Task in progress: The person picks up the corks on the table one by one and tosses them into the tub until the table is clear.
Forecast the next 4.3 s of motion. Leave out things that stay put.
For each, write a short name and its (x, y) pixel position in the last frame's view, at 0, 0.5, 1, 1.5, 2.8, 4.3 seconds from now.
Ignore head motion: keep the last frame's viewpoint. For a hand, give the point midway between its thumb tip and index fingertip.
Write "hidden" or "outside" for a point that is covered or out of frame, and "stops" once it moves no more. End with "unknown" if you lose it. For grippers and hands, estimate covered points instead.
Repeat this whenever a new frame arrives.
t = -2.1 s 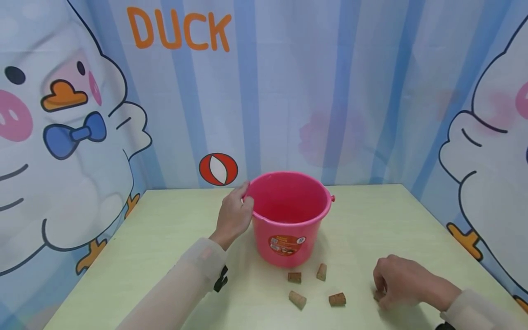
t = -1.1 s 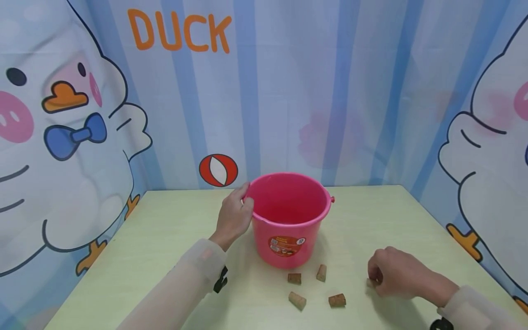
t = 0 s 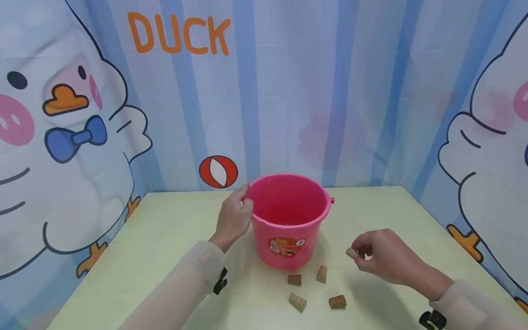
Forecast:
pale tan cork: (352, 253) (347, 241) (344, 227) (339, 214) (317, 198) hidden
right hand: (342, 251) (336, 239) (334, 227) (330, 214) (310, 200) (302, 202)

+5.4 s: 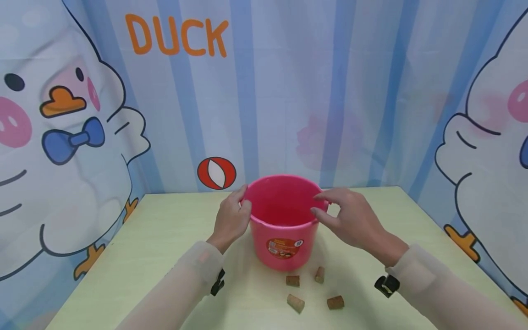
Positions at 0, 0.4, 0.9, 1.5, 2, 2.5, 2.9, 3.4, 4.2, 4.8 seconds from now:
right hand: (309, 204) (312, 208) (317, 215) (319, 230) (318, 241) (318, 255) (319, 264) (321, 276) (323, 293) (326, 296)

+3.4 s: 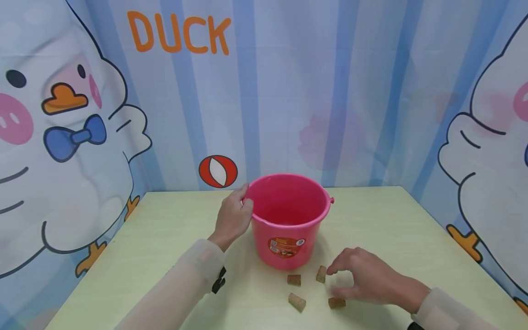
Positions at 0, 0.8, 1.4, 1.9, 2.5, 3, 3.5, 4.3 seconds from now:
brown cork: (337, 303) (337, 303) (337, 302) (335, 301) (332, 285) (331, 276) (330, 270) (327, 256)
right hand: (322, 276) (324, 293) (327, 296) (326, 294) (323, 281) (323, 273) (321, 266) (319, 251)

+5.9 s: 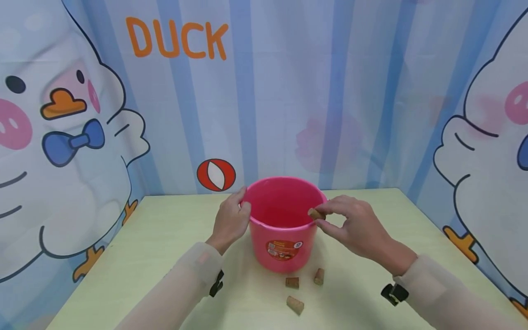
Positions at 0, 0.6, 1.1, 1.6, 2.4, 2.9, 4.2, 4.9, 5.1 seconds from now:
brown cork: (316, 214) (305, 205) (300, 205) hidden hidden hidden hidden hidden hidden
right hand: (310, 214) (299, 207) (294, 207) (295, 204) (302, 206) (309, 208) (319, 229) (317, 243) (318, 246)

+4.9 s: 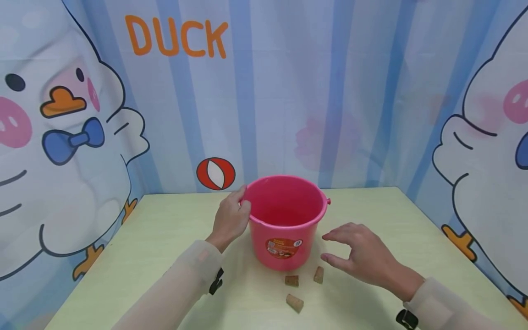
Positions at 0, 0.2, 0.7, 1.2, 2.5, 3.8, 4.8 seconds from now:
tan cork: (318, 274) (318, 274) (318, 274) (318, 274) (318, 274) (318, 272) (321, 257)
right hand: (317, 242) (317, 244) (316, 249) (316, 254) (313, 265) (311, 264) (313, 250)

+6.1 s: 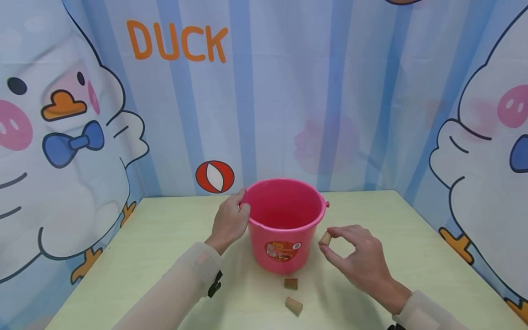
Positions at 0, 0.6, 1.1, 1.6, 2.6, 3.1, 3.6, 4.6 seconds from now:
tan cork: (326, 238) (325, 227) (320, 217) (315, 211) (305, 206) hidden hidden hidden
right hand: (319, 233) (319, 223) (313, 214) (308, 208) (299, 207) (299, 206) (301, 205) (310, 210)

